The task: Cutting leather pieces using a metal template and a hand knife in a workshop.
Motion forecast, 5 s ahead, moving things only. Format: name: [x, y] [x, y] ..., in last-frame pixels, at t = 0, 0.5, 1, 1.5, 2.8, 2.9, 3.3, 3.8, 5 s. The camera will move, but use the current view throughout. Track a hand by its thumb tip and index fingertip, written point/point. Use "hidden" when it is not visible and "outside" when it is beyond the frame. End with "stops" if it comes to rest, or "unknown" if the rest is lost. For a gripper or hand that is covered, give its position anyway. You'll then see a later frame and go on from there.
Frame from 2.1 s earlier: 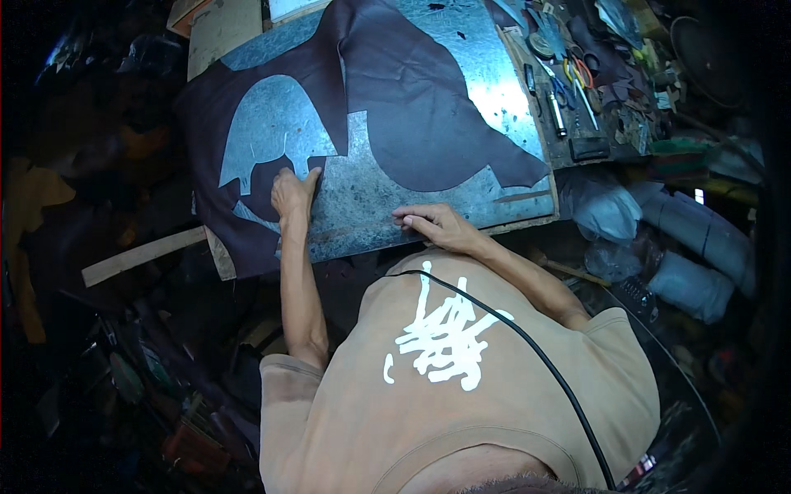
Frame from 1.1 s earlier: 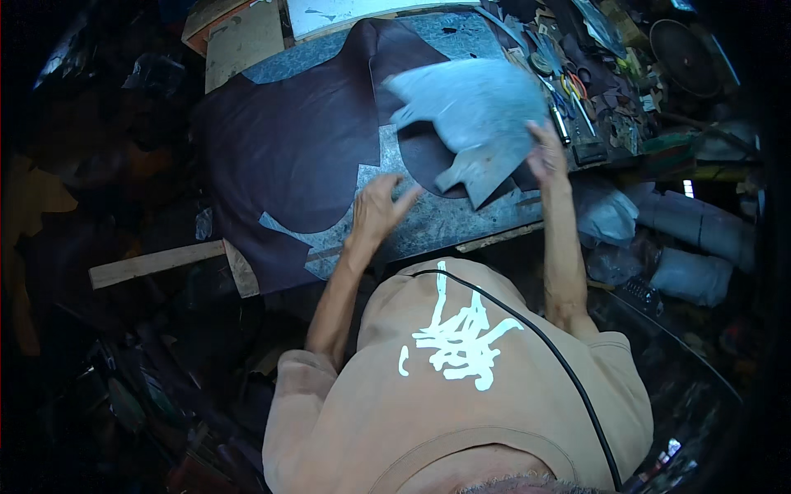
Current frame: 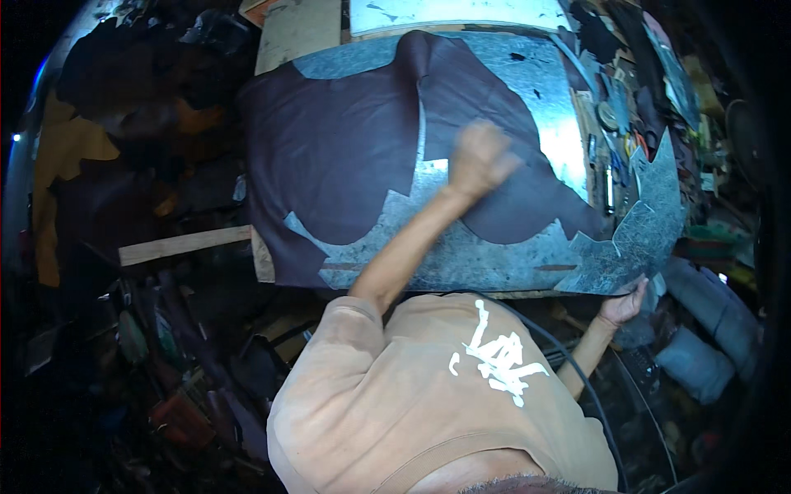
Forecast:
shiny metal template: [637, 235] [566, 181] [523, 153] [517, 162] [531, 69] [533, 76] [532, 51] outside [359, 143]
dark brown leather hide: [383, 117] [353, 106] [361, 109] [370, 110] [377, 127] [378, 129] [379, 122] [381, 118] [318, 160]
left hand: [513, 165]/[503, 141] [373, 106]/[383, 85] [403, 132]/[419, 122] [430, 142]/[421, 118] [517, 238]/[516, 206] [517, 231]/[512, 206] [533, 234]/[530, 220] [595, 104]/[590, 96] [293, 248]/[281, 245]
right hand: [643, 282]/[640, 261] [609, 218]/[608, 200] [571, 150]/[571, 139] [507, 218]/[502, 214] [563, 131]/[562, 115] [568, 132]/[567, 115] [556, 106]/[552, 86] [629, 46]/[623, 20] [391, 171]/[391, 163]

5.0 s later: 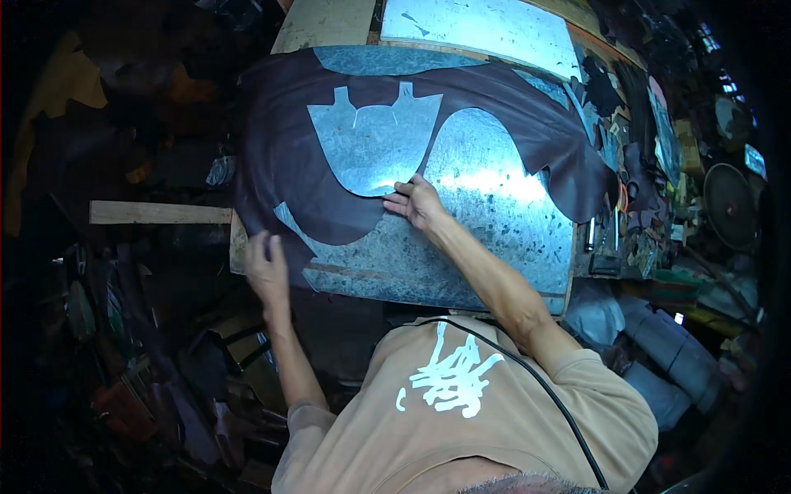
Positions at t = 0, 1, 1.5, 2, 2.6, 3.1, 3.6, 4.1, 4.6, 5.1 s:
shiny metal template: [374, 146] [389, 138] [389, 138] [389, 138] [389, 138] [389, 138] [483, 187] [476, 195] [481, 194] [485, 192]
dark brown leather hide: [324, 154] [331, 157] [315, 132] [310, 144] [318, 144] [328, 156] [393, 200] [396, 202] stops
left hand: [281, 240]/[267, 235] [262, 213]/[240, 209] [245, 229]/[237, 232] [232, 236]/[227, 241] [240, 254]/[242, 254] [244, 270]/[245, 270] [319, 313]/[310, 319] [329, 298]/[320, 300] [440, 173]/[419, 142] [429, 169]/[416, 137]
right hand: [396, 180]/[396, 172] [505, 179]/[499, 176] [569, 193]/[557, 192] [584, 160]/[569, 160] [504, 81]/[514, 80] [493, 101]/[492, 103] [565, 149]/[566, 153] [518, 160]/[529, 139] [530, 169]/[540, 159] [549, 167]/[545, 154]

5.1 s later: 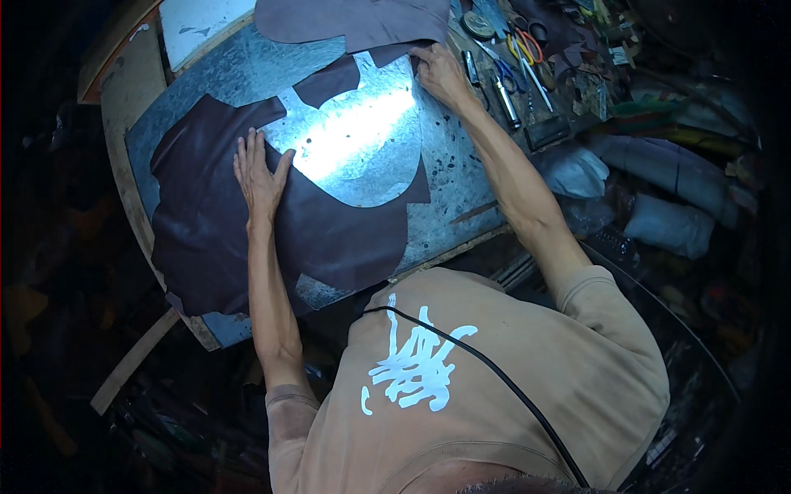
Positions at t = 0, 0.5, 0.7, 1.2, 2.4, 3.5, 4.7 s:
shiny metal template: [353, 142] [355, 148] [346, 151] [349, 152] [351, 149] [341, 152] [358, 143]
right hand: [423, 62]/[412, 50] [417, 75]/[413, 61] [412, 77]/[408, 62] [426, 113]/[423, 102] [428, 124]/[420, 110] [433, 121]/[425, 104] [417, 117]/[422, 95]

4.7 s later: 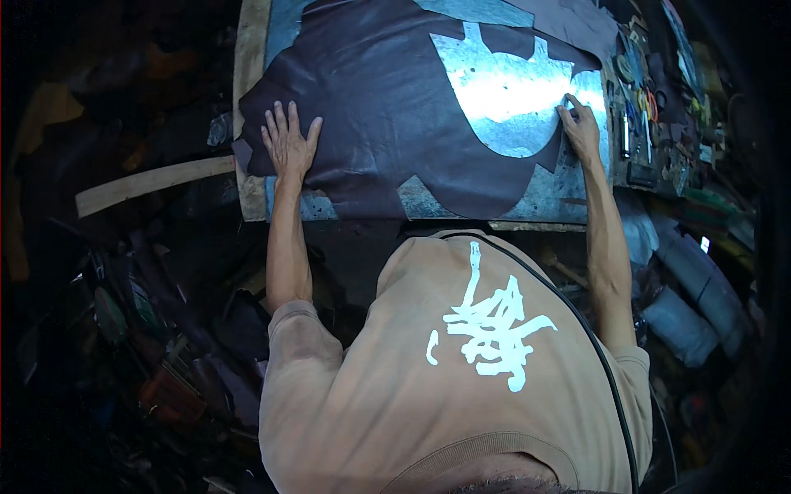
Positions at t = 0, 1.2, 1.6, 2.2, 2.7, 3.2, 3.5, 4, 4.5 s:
shiny metal template: [509, 99] [511, 95] [522, 88] [522, 88] [516, 90] [511, 84] stops
metal-handled hand knife: [625, 136] [625, 136] [625, 136] [637, 127] [459, 72] [444, 60] [448, 60] [444, 48] [465, 74]
left hand: [320, 121]/[292, 102] [444, 92]/[427, 51] [429, 93]/[417, 49] [449, 94]/[435, 58] [491, 31]/[461, 46] unknown
right hand: [559, 108]/[566, 95] [556, 116]/[561, 104] [586, 113]/[589, 101] [633, 132]/[641, 114] [459, 79]/[457, 62] [442, 57]/[444, 46] [443, 62]/[446, 48] [445, 55]/[446, 47] [466, 81]/[471, 66]

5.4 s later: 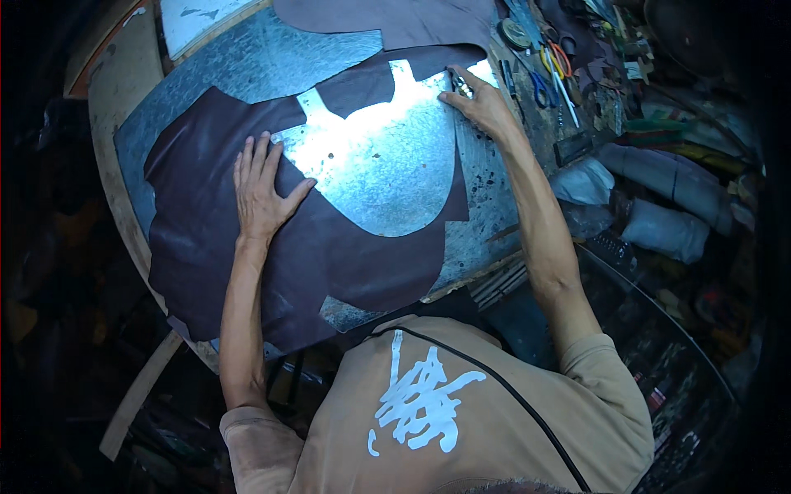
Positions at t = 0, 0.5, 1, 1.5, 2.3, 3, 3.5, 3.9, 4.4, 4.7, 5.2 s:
metal-handled hand knife: [460, 85] [465, 86] [465, 87] [459, 83] [464, 86] [466, 88] [403, 166] [297, 143] [291, 141] [296, 142] [295, 149]
left hand: [310, 180]/[279, 143] [313, 181]/[284, 141] [315, 182]/[284, 141] [305, 177]/[280, 138] [308, 178]/[282, 139] [314, 183]/[285, 144] [322, 172]/[312, 151] [349, 117]/[324, 125] [341, 124]/[322, 122] [338, 129]/[323, 123] [337, 138]/[326, 128]
right hand: [441, 97]/[456, 68] [445, 97]/[462, 71] [445, 97]/[463, 73] [441, 93]/[455, 61] [452, 97]/[459, 71] [452, 97]/[461, 71] [407, 172]/[393, 142] [301, 148]/[300, 134] [295, 144]/[293, 132] [298, 145]/[293, 131] [294, 156]/[294, 143]

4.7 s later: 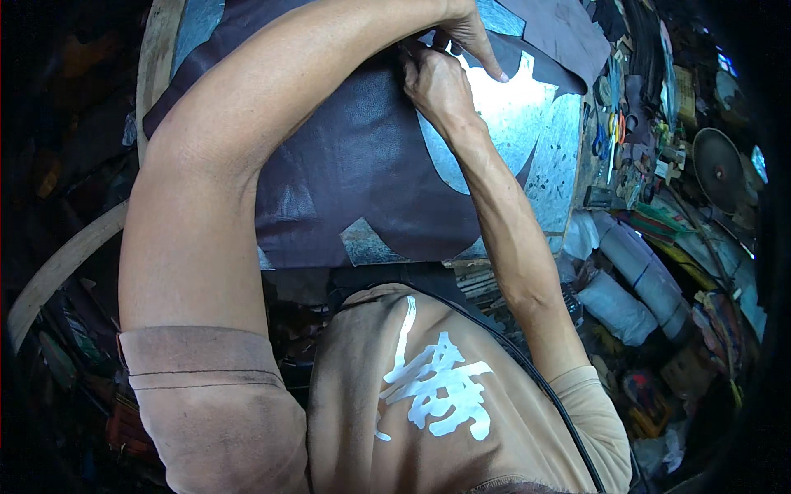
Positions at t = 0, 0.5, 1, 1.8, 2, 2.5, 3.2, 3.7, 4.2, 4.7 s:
metal-handled hand knife: [407, 56] [404, 60] [426, 125] [465, 199] [462, 194] [488, 195] [500, 187] [515, 168] [532, 138] [535, 123]
left hand: [442, 71]/[421, 58] [431, 77]/[418, 64] [412, 80]/[421, 75] [432, 127]/[436, 88] [460, 157]/[464, 92] [455, 165]/[462, 97] [478, 174]/[460, 103] [478, 174]/[462, 108] [487, 154]/[511, 128] [489, 160]/[510, 128]
right hand: [408, 59]/[406, 45] [401, 66]/[402, 56] [430, 127]/[429, 110] [473, 205]/[465, 188] [472, 205]/[462, 188] [501, 201]/[488, 190] [519, 189]/[502, 182] [536, 165]/[519, 160] [545, 132]/[532, 133] [547, 122]/[534, 121]

